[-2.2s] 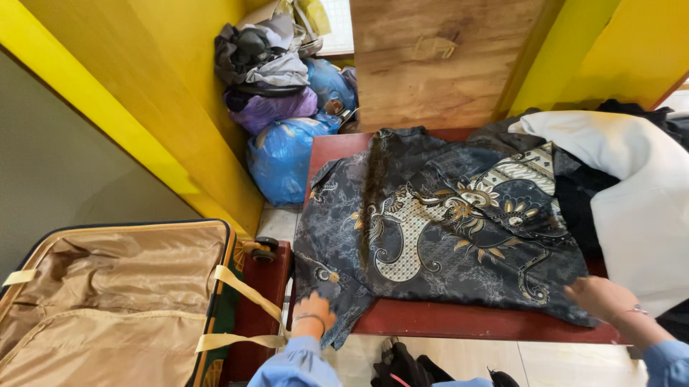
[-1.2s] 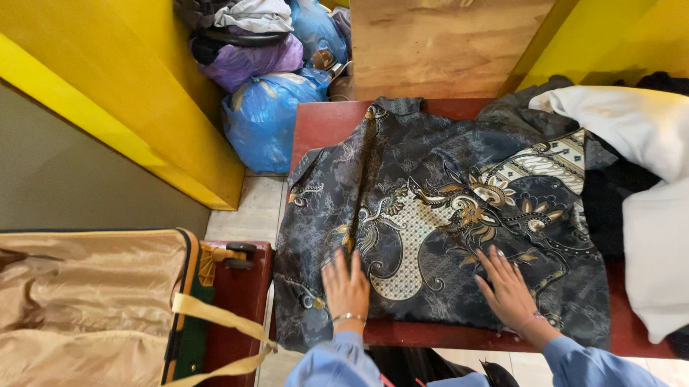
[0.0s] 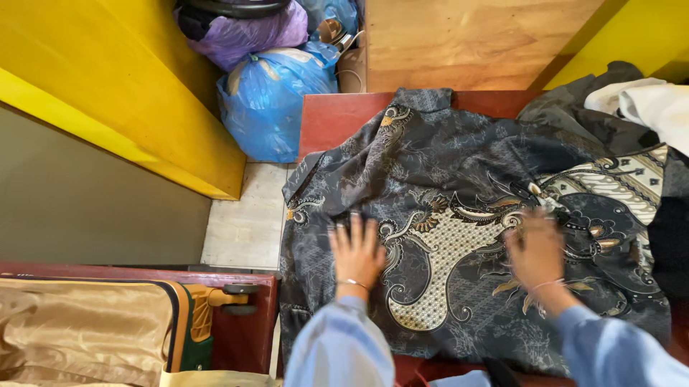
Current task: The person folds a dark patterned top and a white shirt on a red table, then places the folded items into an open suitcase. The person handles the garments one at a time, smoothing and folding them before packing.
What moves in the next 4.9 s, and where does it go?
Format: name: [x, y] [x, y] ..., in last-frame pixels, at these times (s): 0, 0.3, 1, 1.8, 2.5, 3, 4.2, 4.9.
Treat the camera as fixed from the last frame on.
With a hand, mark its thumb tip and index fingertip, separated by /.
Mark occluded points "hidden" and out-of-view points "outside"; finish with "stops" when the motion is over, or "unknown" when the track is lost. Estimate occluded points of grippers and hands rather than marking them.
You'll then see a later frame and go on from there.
dark patterned batik shirt: [463, 236] [463, 236] [463, 236] [463, 236] [464, 229] [460, 228] [464, 211] [468, 286]
left hand: [380, 247]/[371, 222] [396, 270]/[392, 240] [390, 301]/[380, 270] [368, 382]/[345, 338] [321, 367]/[290, 356] [315, 353]/[300, 362] [337, 297]/[348, 292] [344, 304]/[342, 293]
right hand: [508, 232]/[524, 208] [489, 274]/[488, 245] [549, 310]/[557, 276] [603, 367]/[615, 329] [593, 380]/[585, 356] [586, 371]/[583, 355] [628, 301]/[611, 280] [564, 294]/[554, 276]

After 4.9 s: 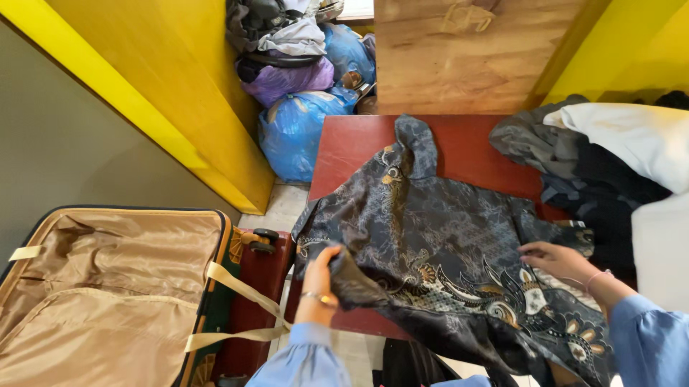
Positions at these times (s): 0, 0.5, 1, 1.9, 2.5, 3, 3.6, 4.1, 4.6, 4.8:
dark patterned batik shirt: [447, 263] [431, 234] [419, 236] [424, 224] [444, 237] [441, 241] [445, 245] [450, 255] [458, 263] [456, 263]
left hand: [335, 247]/[335, 245] [377, 159]/[352, 161] [384, 168]/[358, 162] [387, 141]/[372, 135] [406, 162]/[394, 157] [416, 181]/[399, 175] [413, 205]/[426, 169] [425, 191]/[434, 176] [448, 214]/[458, 212] [440, 197]/[446, 187]
right hand: [523, 265]/[519, 254] [485, 209]/[488, 206] [447, 166]/[445, 171] [437, 116]/[435, 115] [429, 179]/[430, 172] [437, 194]/[439, 166] [455, 189]/[458, 167] [462, 209]/[455, 184] [464, 220]/[449, 197] [469, 213]/[457, 198]

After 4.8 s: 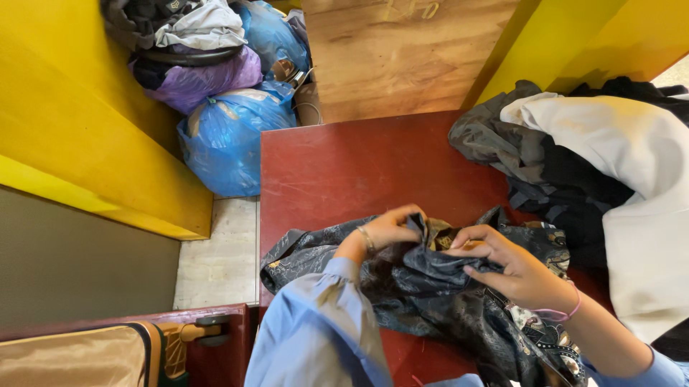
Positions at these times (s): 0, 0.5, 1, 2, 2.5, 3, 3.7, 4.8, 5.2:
dark patterned batik shirt: [441, 296] [443, 283] [486, 302] outside outside outside [329, 386] [301, 258] [375, 236]
left hand: [422, 237]/[427, 222] [393, 201]/[395, 196] [433, 161]/[409, 148] outside outside outside/[262, 386] outside outside outside
right hand: [468, 272]/[452, 254] [483, 248]/[479, 209] [519, 209]/[509, 188] outside/[582, 373] outside outside/[377, 360] [376, 316]/[364, 297] [530, 234]/[525, 220] [676, 167]/[675, 148]

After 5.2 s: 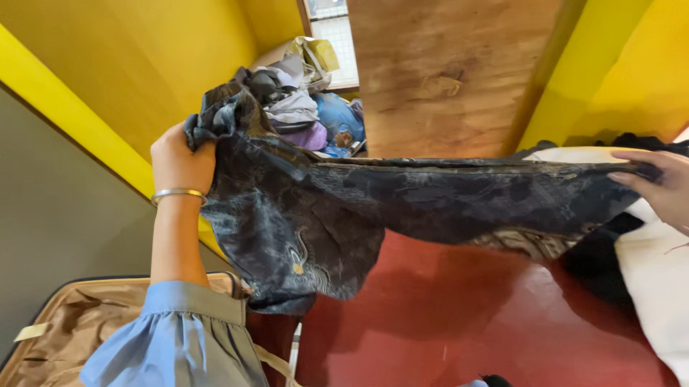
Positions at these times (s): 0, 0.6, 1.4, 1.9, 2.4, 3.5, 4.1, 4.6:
dark patterned batik shirt: [377, 204] [429, 220] [443, 216] [444, 276] [435, 278] stops
left hand: [213, 133]/[206, 125] [273, 170]/[273, 161] [312, 291]/[319, 271] [321, 375]/[330, 359] [351, 276]/[352, 271] [377, 269]/[371, 248] [388, 277]/[384, 256] [386, 275]/[384, 254]
right hand: [616, 179]/[615, 166] [610, 138]/[609, 130] [631, 256]/[622, 246] [611, 347]/[597, 326] [532, 300]/[530, 276] [438, 261]/[440, 240] [488, 268]/[496, 248] [497, 276]/[503, 256]

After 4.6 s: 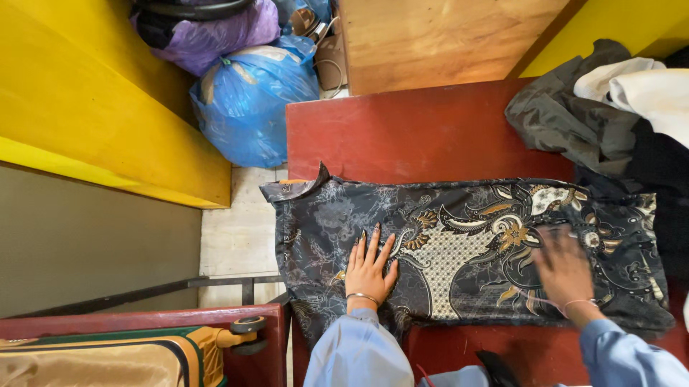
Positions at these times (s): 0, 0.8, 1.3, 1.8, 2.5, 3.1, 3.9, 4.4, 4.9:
dark patterned batik shirt: [458, 254] [454, 255] [453, 252] [459, 256] [439, 246] [443, 242] stops
left hand: [396, 262]/[391, 234] [394, 265]/[390, 236] [395, 266]/[391, 237] [353, 242]/[342, 226] [275, 202]/[257, 208] [430, 242]/[430, 214] [422, 276]/[416, 246] [383, 377]/[361, 334] [354, 363]/[353, 333]
right hand: [534, 253]/[543, 225] [560, 231]/[573, 211] [547, 226]/[544, 196] [615, 218]/[631, 197] [614, 210]/[640, 193] [497, 237]/[511, 210] [541, 282]/[543, 252] [579, 338]/[570, 304] [604, 331]/[588, 307]

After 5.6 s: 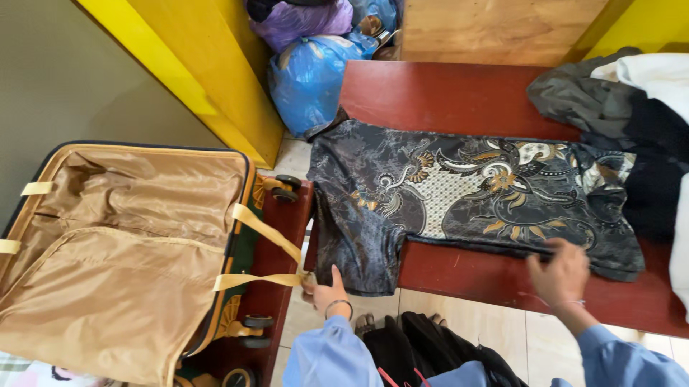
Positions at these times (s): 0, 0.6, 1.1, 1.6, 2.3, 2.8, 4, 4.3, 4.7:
left hand: [332, 266]/[299, 281] [336, 266]/[329, 264] [334, 227]/[331, 226] [371, 194]/[365, 178] [378, 190]/[361, 168] [393, 191]/[382, 167] stops
right hand: [535, 256]/[549, 244] [390, 263]/[397, 266] [410, 242]/[404, 237] [425, 176]/[427, 175] [428, 187]/[432, 162] [428, 199]/[420, 179] [442, 190]/[436, 171] [484, 166]/[496, 151] [406, 204]/[399, 182]

